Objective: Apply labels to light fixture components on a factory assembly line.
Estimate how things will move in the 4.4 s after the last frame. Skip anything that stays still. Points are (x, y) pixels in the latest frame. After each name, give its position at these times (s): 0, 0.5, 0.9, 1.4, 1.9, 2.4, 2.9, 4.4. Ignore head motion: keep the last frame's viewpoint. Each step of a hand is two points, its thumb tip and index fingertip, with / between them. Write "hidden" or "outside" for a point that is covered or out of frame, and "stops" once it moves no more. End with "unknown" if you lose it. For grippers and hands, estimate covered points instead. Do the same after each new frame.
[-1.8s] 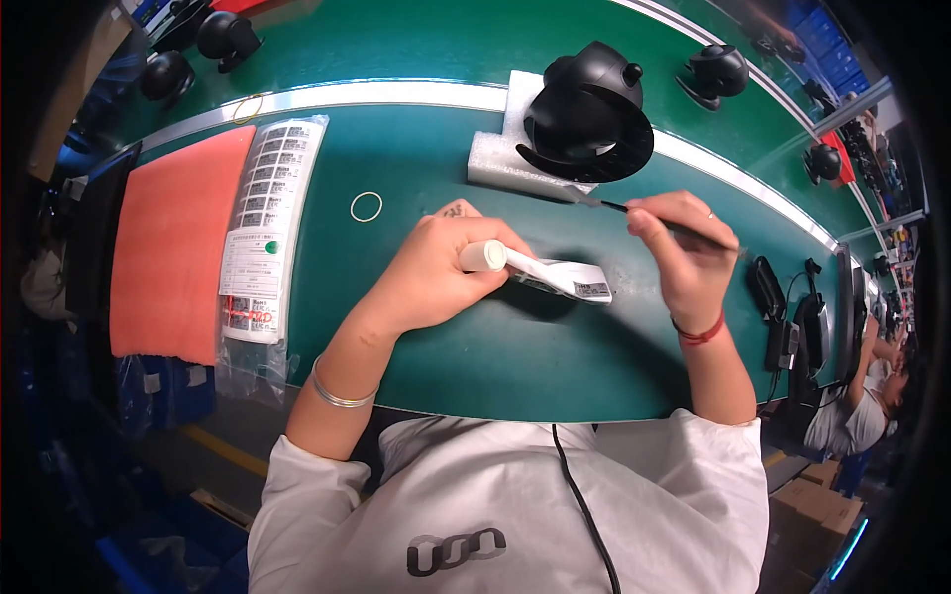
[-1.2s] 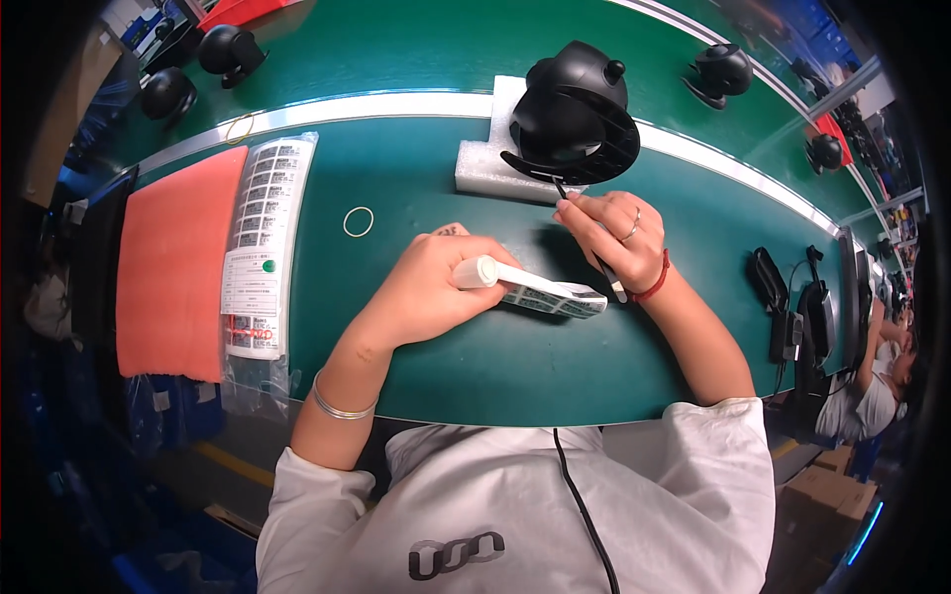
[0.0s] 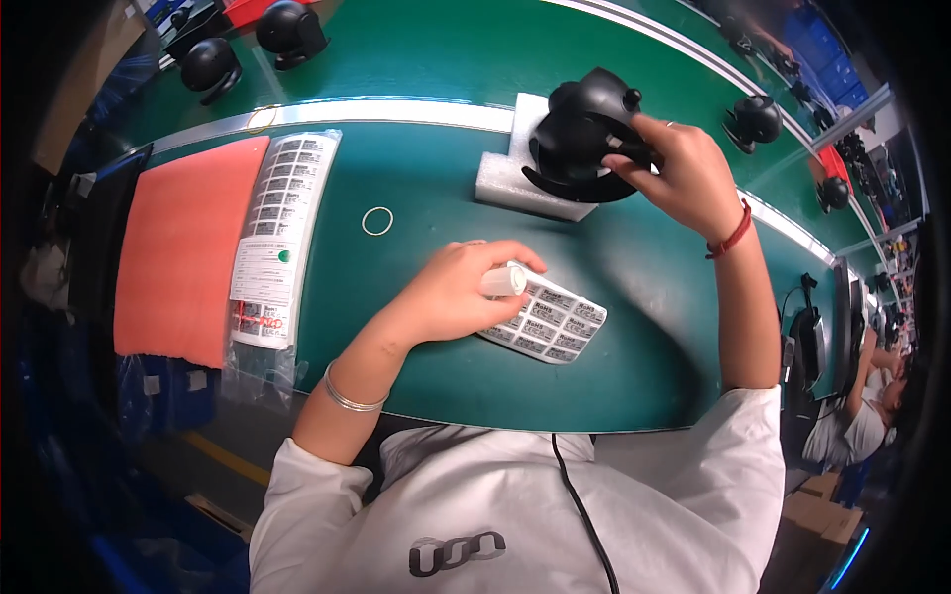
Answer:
black round light fixture: (585, 134) (645, 56) (795, 191) stops
black tweezers: (636, 150) (626, 119) (621, 104) (641, 235) (646, 249) stops
white sheet of printed labels: (550, 319) (551, 294) (551, 275) (542, 269) stops
rolled white backing paper: (504, 281) (514, 267) (501, 246) (473, 232) (549, 292) (499, 284) (541, 327) (522, 395)
left hand: (526, 299)/(539, 271) (529, 283)/(536, 251) (527, 257)/(503, 202) (511, 235)/(519, 222) (540, 318)/(573, 269) (538, 287)/(558, 255) (540, 340)/(529, 328) (547, 419)/(531, 409)
right hand: (614, 156)/(638, 139) (643, 93)/(644, 89) (619, 121)/(636, 104) (656, 247)/(661, 218) (573, 329)/(583, 292) (542, 316)/(543, 295) (593, 336)/(583, 332) (564, 390)/(561, 393)

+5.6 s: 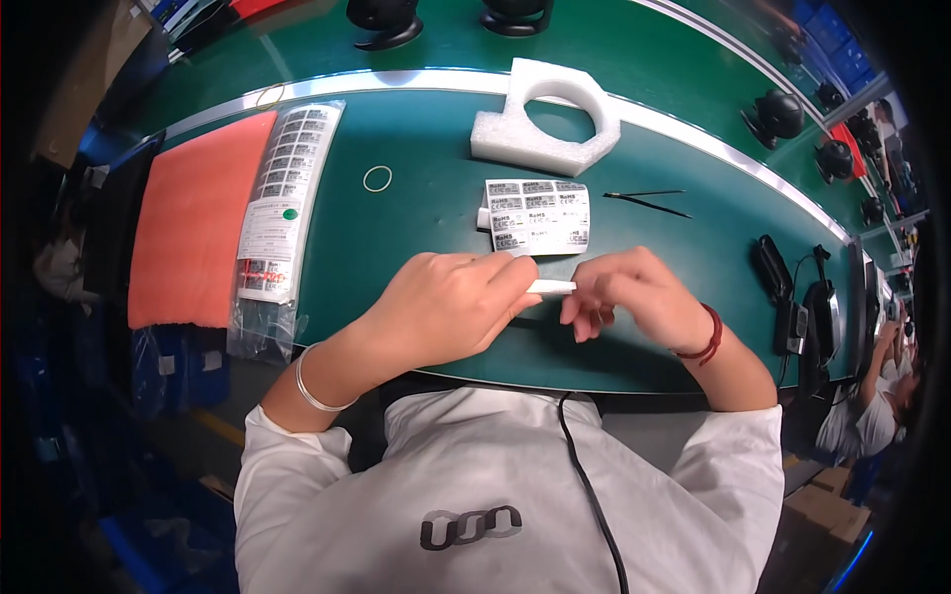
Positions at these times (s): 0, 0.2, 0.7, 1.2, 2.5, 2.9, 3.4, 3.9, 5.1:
black round light fixture: (516, 13) (516, 13) (516, 13) (516, 13) (629, 20) (653, 26) (682, 38) (609, 50) (581, 94)
black round light fixture: (383, 18) (383, 18) (383, 18) (383, 18) (383, 18) (383, 18) (383, 18) (383, 18) (721, 125)
rolled white backing paper: (544, 287) (544, 281) (542, 284) (529, 408) (479, 150) (476, 140) (481, 133) (459, 121) (461, 103)
left hand: (530, 300)/(510, 291) (519, 290)/(507, 281) (528, 296)/(507, 287) (530, 408)/(487, 443) (469, 153)/(479, 167) (469, 149)/(489, 137) (467, 146)/(485, 134) (458, 141)/(478, 116) (456, 128)/(467, 100)
right hand: (586, 279)/(572, 317) (576, 278)/(570, 304) (582, 289)/(580, 290) (599, 400)/(594, 401) (602, 61)/(618, 56) (635, 69)/(649, 62) (669, 79)/(679, 74) (630, 111)/(644, 84) (695, 165)/(703, 157)

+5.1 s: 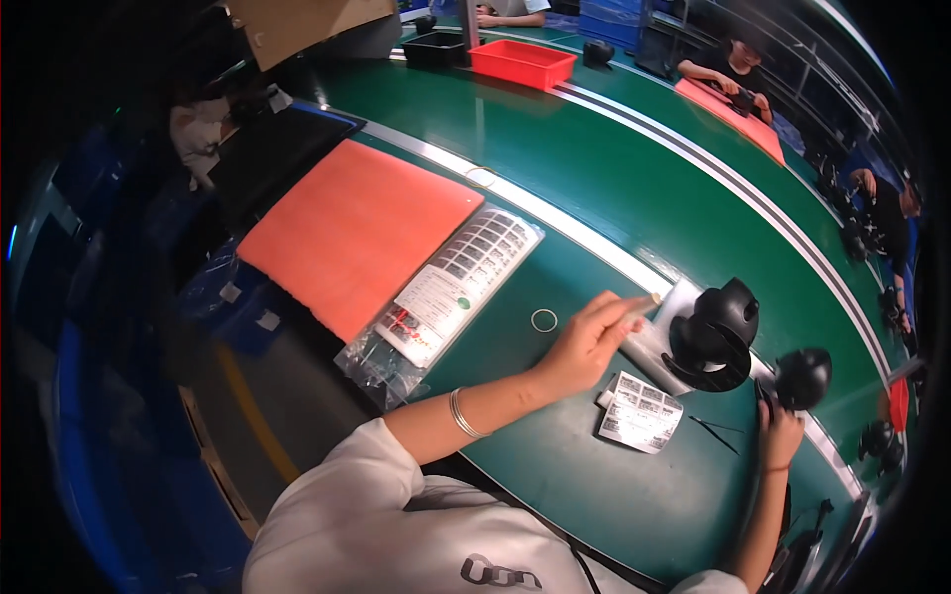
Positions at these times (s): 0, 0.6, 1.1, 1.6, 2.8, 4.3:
black round light fixture: (799, 380) (794, 426) stops
rolled white backing paper: (642, 304) (656, 469) (612, 486) (604, 489) (596, 488) (598, 467)
left hand: (630, 322)/(646, 303) (632, 478)/(652, 428) (611, 471)/(617, 469) (609, 483)/(628, 451) (586, 491)/(603, 473) (566, 348)/(563, 321)
right hand: (764, 405)/(773, 400) (640, 477)/(646, 466) (625, 484)/(628, 474) (624, 484)/(628, 465) (601, 504)/(612, 495) (600, 477)/(609, 486)

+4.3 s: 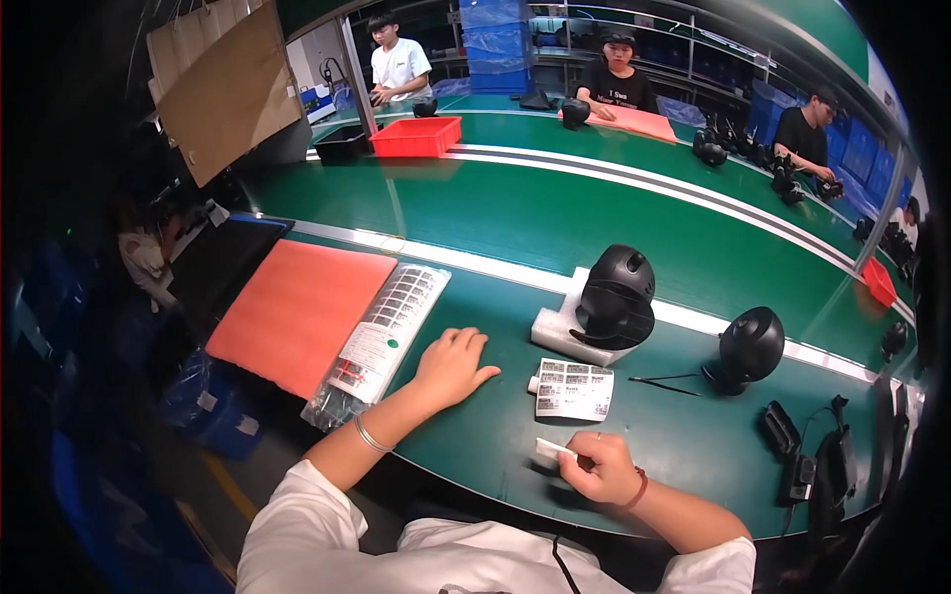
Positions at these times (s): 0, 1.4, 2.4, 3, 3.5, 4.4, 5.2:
pale rubber band: hidden hidden hidden hidden (547, 431) (547, 481) (549, 473)
left hand: (494, 361)/(484, 339) (540, 440)/(540, 440) (531, 440)/(556, 433) (545, 431)/(545, 423) (553, 447)/(562, 409) (548, 513)/(550, 483) (561, 496)/(564, 428)
right hand: (560, 458)/(574, 466) (557, 463)/(551, 469) (565, 445)/(553, 455) (575, 434)/(560, 445) (560, 465)/(551, 454) (573, 459)/(571, 467) (576, 454)/(569, 436)

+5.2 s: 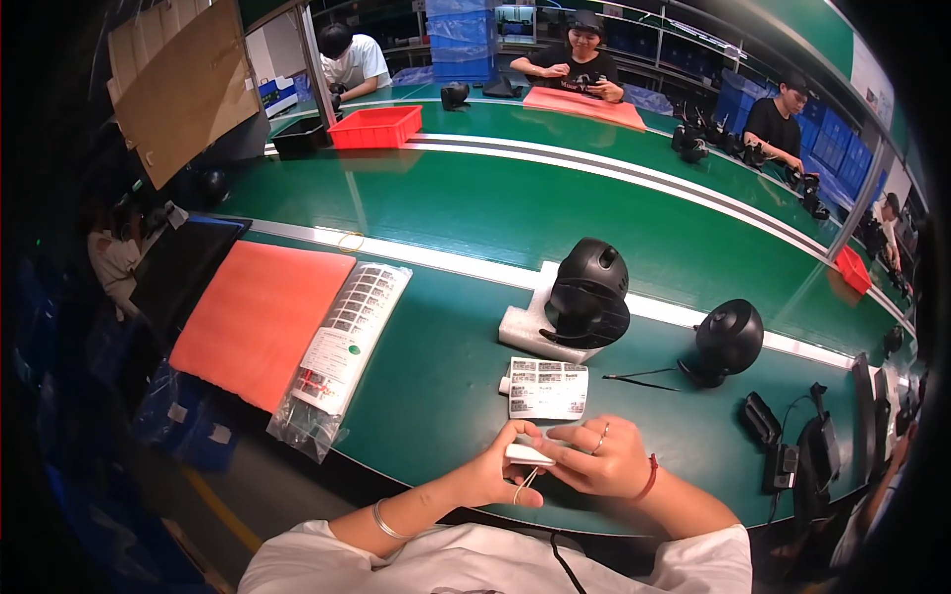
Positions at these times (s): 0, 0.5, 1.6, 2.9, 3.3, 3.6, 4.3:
rolled white backing paper: (528, 454) (561, 448) (582, 440) (549, 435) (595, 414) (595, 400) (544, 474)
pale rubber band: (526, 483) (519, 480) (480, 473) (550, 411) (556, 429) (556, 418) (546, 403)
left hand: (540, 503)/(537, 432) (544, 484)/(537, 459) (484, 473)/(564, 421) (566, 387)/(548, 395) (526, 429)/(516, 446) (530, 442)/(571, 391) (533, 411)/(549, 368)
right hand: (553, 460)/(544, 444) (576, 446)/(566, 449) (592, 449)/(592, 435) (572, 431)/(542, 434) (613, 405)/(589, 421) (615, 393)/(589, 406) (560, 477)/(552, 464)

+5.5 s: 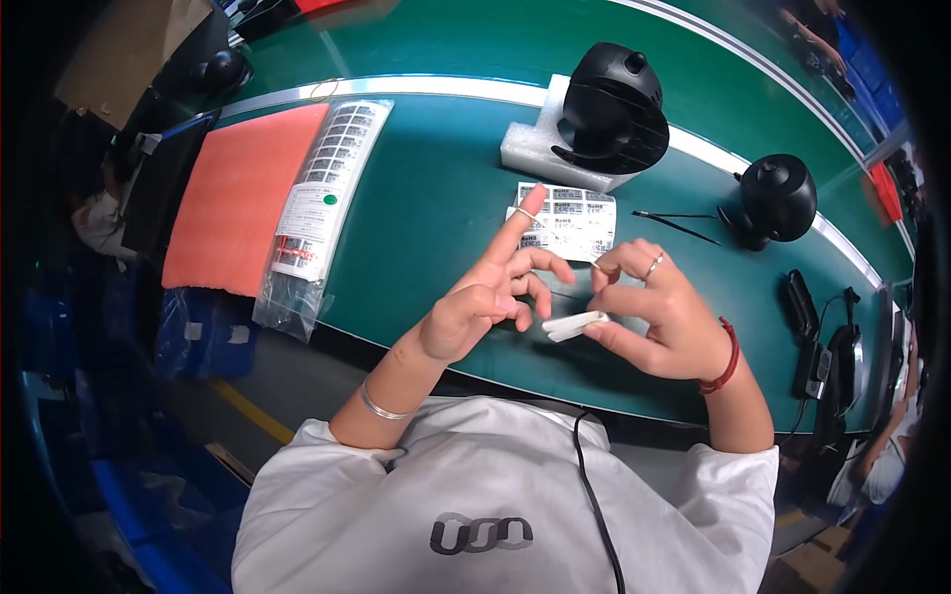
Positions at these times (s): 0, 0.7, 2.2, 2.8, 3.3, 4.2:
rolled white backing paper: (575, 325) (592, 273) (606, 305) (563, 278) (548, 287) (531, 291)
pale rubber band: (535, 226) (591, 272) (588, 284) (551, 241) (541, 253) (506, 259)
left hand: (510, 307)/(537, 195) (548, 350)/(599, 213) (571, 354)/(595, 240) (574, 275)/(545, 190) (556, 290)/(542, 201) (528, 299)/(499, 215)
right hand: (599, 334)/(603, 315) (603, 281)/(594, 270) (563, 328)/(594, 281) (556, 280)/(574, 253) (559, 288)/(566, 269) (532, 301)/(535, 280)

